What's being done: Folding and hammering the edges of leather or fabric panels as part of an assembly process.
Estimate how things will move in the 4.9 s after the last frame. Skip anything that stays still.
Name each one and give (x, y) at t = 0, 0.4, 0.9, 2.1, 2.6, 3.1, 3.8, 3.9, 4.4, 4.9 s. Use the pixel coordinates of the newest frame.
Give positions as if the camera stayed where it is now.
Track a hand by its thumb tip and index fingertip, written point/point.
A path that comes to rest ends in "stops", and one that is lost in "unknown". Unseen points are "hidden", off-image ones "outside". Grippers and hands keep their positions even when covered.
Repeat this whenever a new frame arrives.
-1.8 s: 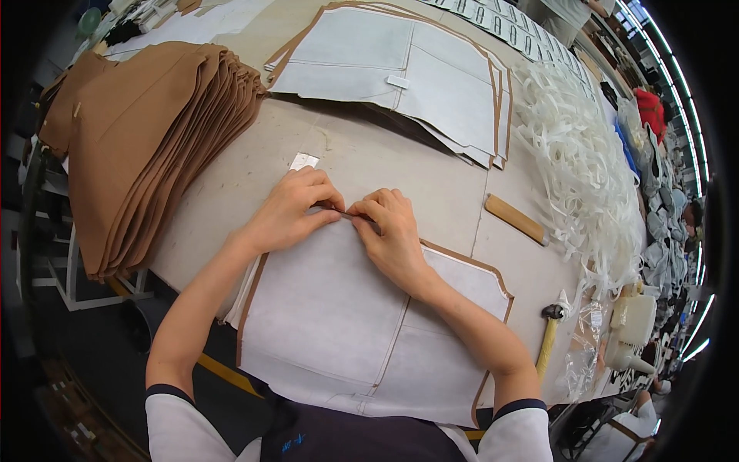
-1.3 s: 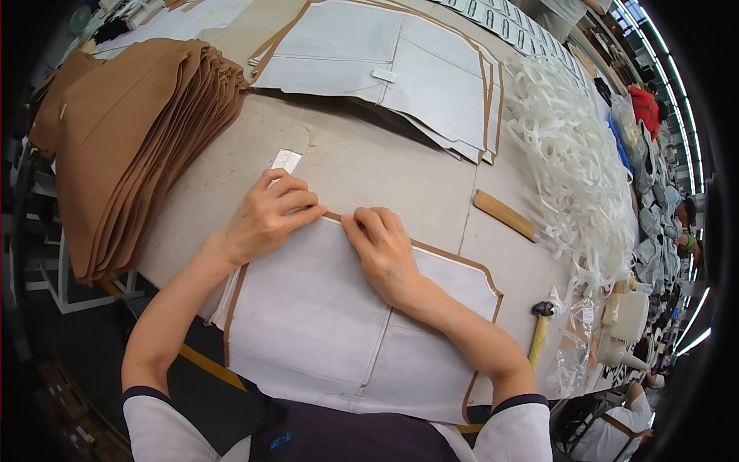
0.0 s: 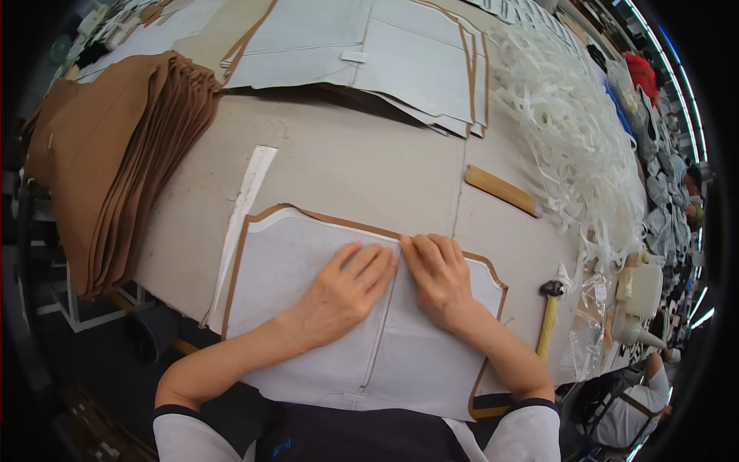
brown leather panel with white lining: (364, 318) (346, 321) (335, 316) (340, 312) (348, 312) (357, 308) (350, 311) (350, 307) (349, 309) (342, 307)
flat wooden folding tool: (502, 191) (502, 191) (502, 191) (502, 191) (502, 191) (434, 203) (373, 187) (370, 183) (336, 162) (303, 154)
left hand: (369, 288)/(391, 263) (280, 276)/(288, 257) (262, 255)/(260, 233) (257, 250)/(263, 222) (260, 244)/(263, 229) (277, 243)/(280, 226) (291, 268)/(304, 233) (292, 268)/(303, 233) (295, 268)/(301, 235) (296, 269)/(298, 242)
right hand: (409, 266)/(407, 245) (299, 211)/(303, 197) (283, 216)/(280, 214) (303, 221)/(276, 217) (400, 194)/(389, 174) (432, 215)/(430, 188) (372, 230)/(346, 219) (369, 227)/(345, 217) (346, 213)/(318, 206) (322, 204)/(306, 205)

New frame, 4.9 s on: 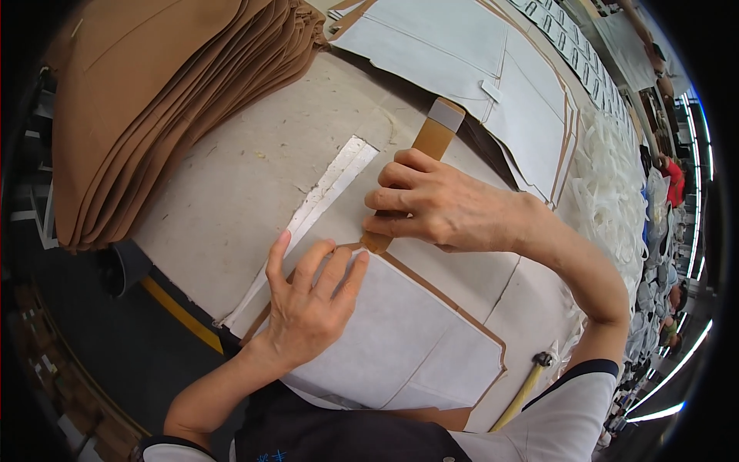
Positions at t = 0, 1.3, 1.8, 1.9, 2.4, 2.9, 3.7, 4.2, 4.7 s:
brown leather panel with white lining: (387, 341) (406, 368) (424, 380) (422, 379) (427, 379) (426, 375) (407, 371) (395, 365) (381, 363)
flat wooden folding tool: (412, 176) (545, 272) stops
yellow-handled hammer: (525, 389) (530, 378) (517, 400) (516, 397) (524, 392) (517, 390) (496, 371) (498, 360) (458, 319)
left hand: (343, 284)/(358, 260) (342, 274)/(355, 261) (455, 356)/(480, 350) (459, 358)/(485, 351) (458, 357)/(486, 345) (453, 359)/(483, 347) (410, 339)/(435, 314) (387, 327)/(403, 301) (361, 301)/(368, 268)
right hand: (402, 231)/(384, 226) (525, 375)/(540, 368) (515, 380)/(531, 368) (508, 377)/(526, 363) (500, 361)/(531, 343) (493, 363)/(521, 343) (457, 331)/(485, 300) (451, 316)/(475, 281) (400, 262)/(414, 213)

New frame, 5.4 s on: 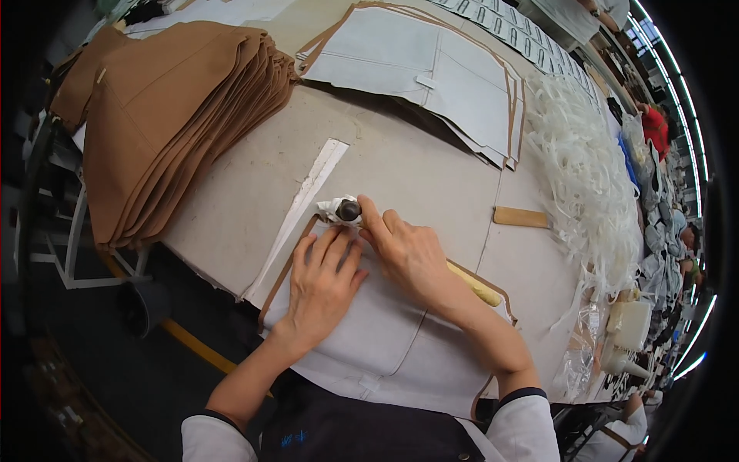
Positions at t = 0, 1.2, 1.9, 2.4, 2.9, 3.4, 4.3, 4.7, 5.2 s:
brown leather panel with white lining: (387, 321) (229, 57) (108, 115) (152, 84) stops
brown leather panel with white lining: (425, 64) (425, 64) (425, 64) (425, 64) (421, 65) (397, 36) (418, 290) (400, 288) (401, 292)
yellow-handled hammer: (421, 254) hidden (540, 328) stops
right hand: (369, 237)/(367, 195) outside (196, 100)/(191, 94) (392, 96)/(390, 80) (428, 122)/(436, 105) (480, 55)/(468, 48) (429, 416)/(430, 408) (448, 203)/(456, 190) (441, 213)/(443, 207)

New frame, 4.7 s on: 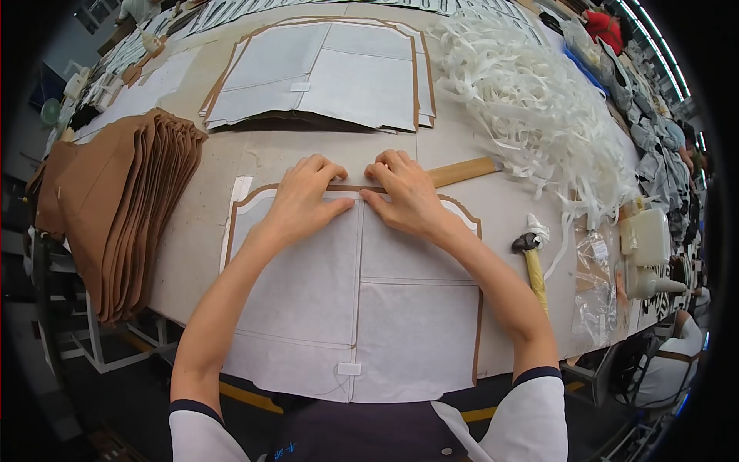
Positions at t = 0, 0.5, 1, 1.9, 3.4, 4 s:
brown leather panel with white lining: (356, 286) (355, 287) (353, 278) (358, 261) (374, 277) (384, 281)
left hand: (344, 196)/(340, 174) (346, 198)/(344, 192) (336, 204)/(348, 194) (339, 216)/(360, 194) (351, 229)/(370, 199) (400, 226)/(422, 200)
right hand: (368, 188)/(371, 172) (367, 200)/(367, 193) (376, 208)/(367, 202) (374, 226)/(368, 214) (433, 227)/(426, 209) (452, 213)/(455, 208)

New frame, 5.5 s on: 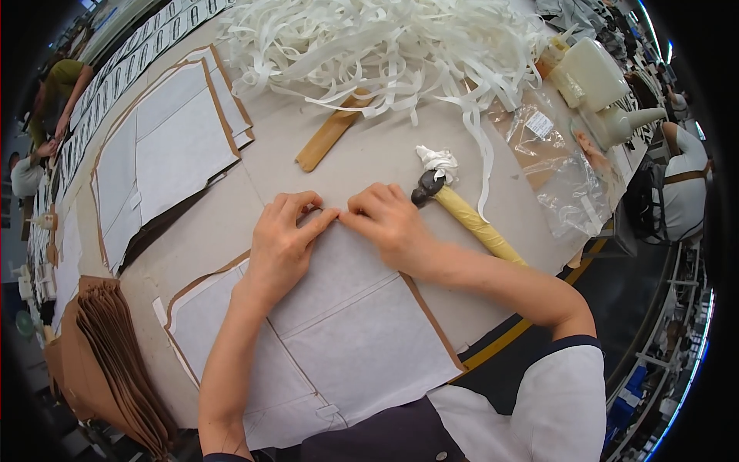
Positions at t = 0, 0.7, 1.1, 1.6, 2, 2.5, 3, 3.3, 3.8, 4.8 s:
brown leather panel with white lining: (306, 335) (307, 335) (305, 347) (302, 353) (298, 353) (300, 355) (297, 353) stops
flat wooden folding tool: (329, 134) (329, 134) (329, 134) (329, 134) (328, 138) (312, 207) (399, 192) (388, 187) (372, 179) (335, 173)
left hand: (314, 225)/(336, 210) (311, 232)/(341, 214) (320, 244)/(344, 226) (316, 272)/(318, 246) (315, 288)/(323, 267) (329, 286)/(336, 250) (331, 289)/(337, 248) (331, 288)/(338, 247) (331, 291)/(339, 248) (338, 287)/(332, 258)
right hand: (360, 220)/(349, 218) (377, 230)/(360, 220) (378, 250)/(359, 234) (382, 264)/(365, 244) (352, 152)/(337, 148) (313, 226)/(277, 207) (389, 232)/(366, 224) (384, 226)/(361, 224) (370, 221)/(355, 218) (354, 223)/(354, 217)

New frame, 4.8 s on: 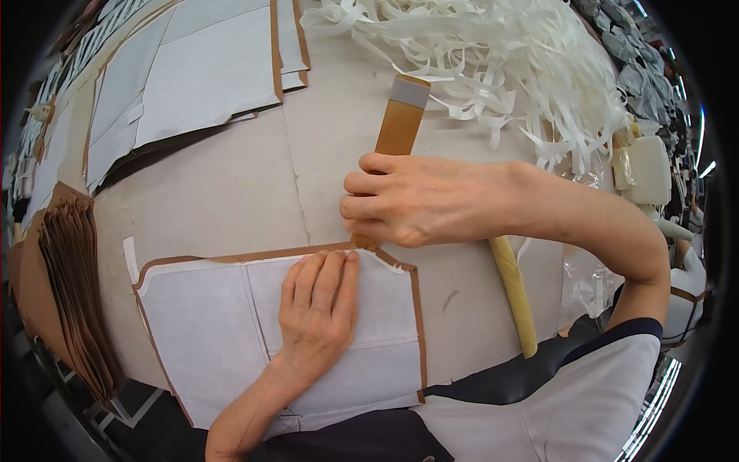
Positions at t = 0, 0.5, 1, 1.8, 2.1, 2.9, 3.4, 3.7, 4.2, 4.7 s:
brown leather panel with white lining: (277, 344) (274, 343) (259, 345) (251, 349) (255, 347) (270, 359) (256, 361) (254, 356) (254, 355) (261, 353)
flat wooden folding tool: (390, 162) (325, 171) (301, 165) (293, 164) stops
left hand: (345, 286)/(352, 255) (343, 288)/(353, 254) (243, 312)/(242, 292) (176, 258)/(174, 250) (168, 265)/(171, 255) (198, 288)/(200, 275) (192, 322)/(183, 308) (194, 320)/(180, 305) (191, 316)/(178, 301) (192, 323)/(171, 291)
right hand: (391, 225)/(392, 218) (289, 211)/(265, 189) (248, 218)/(224, 199) (197, 255)/(183, 249) (211, 270)/(183, 249) (326, 298)/(294, 283) (194, 282)/(187, 268) (189, 280)/(188, 278) (200, 287)/(185, 289) (196, 282)/(179, 287)

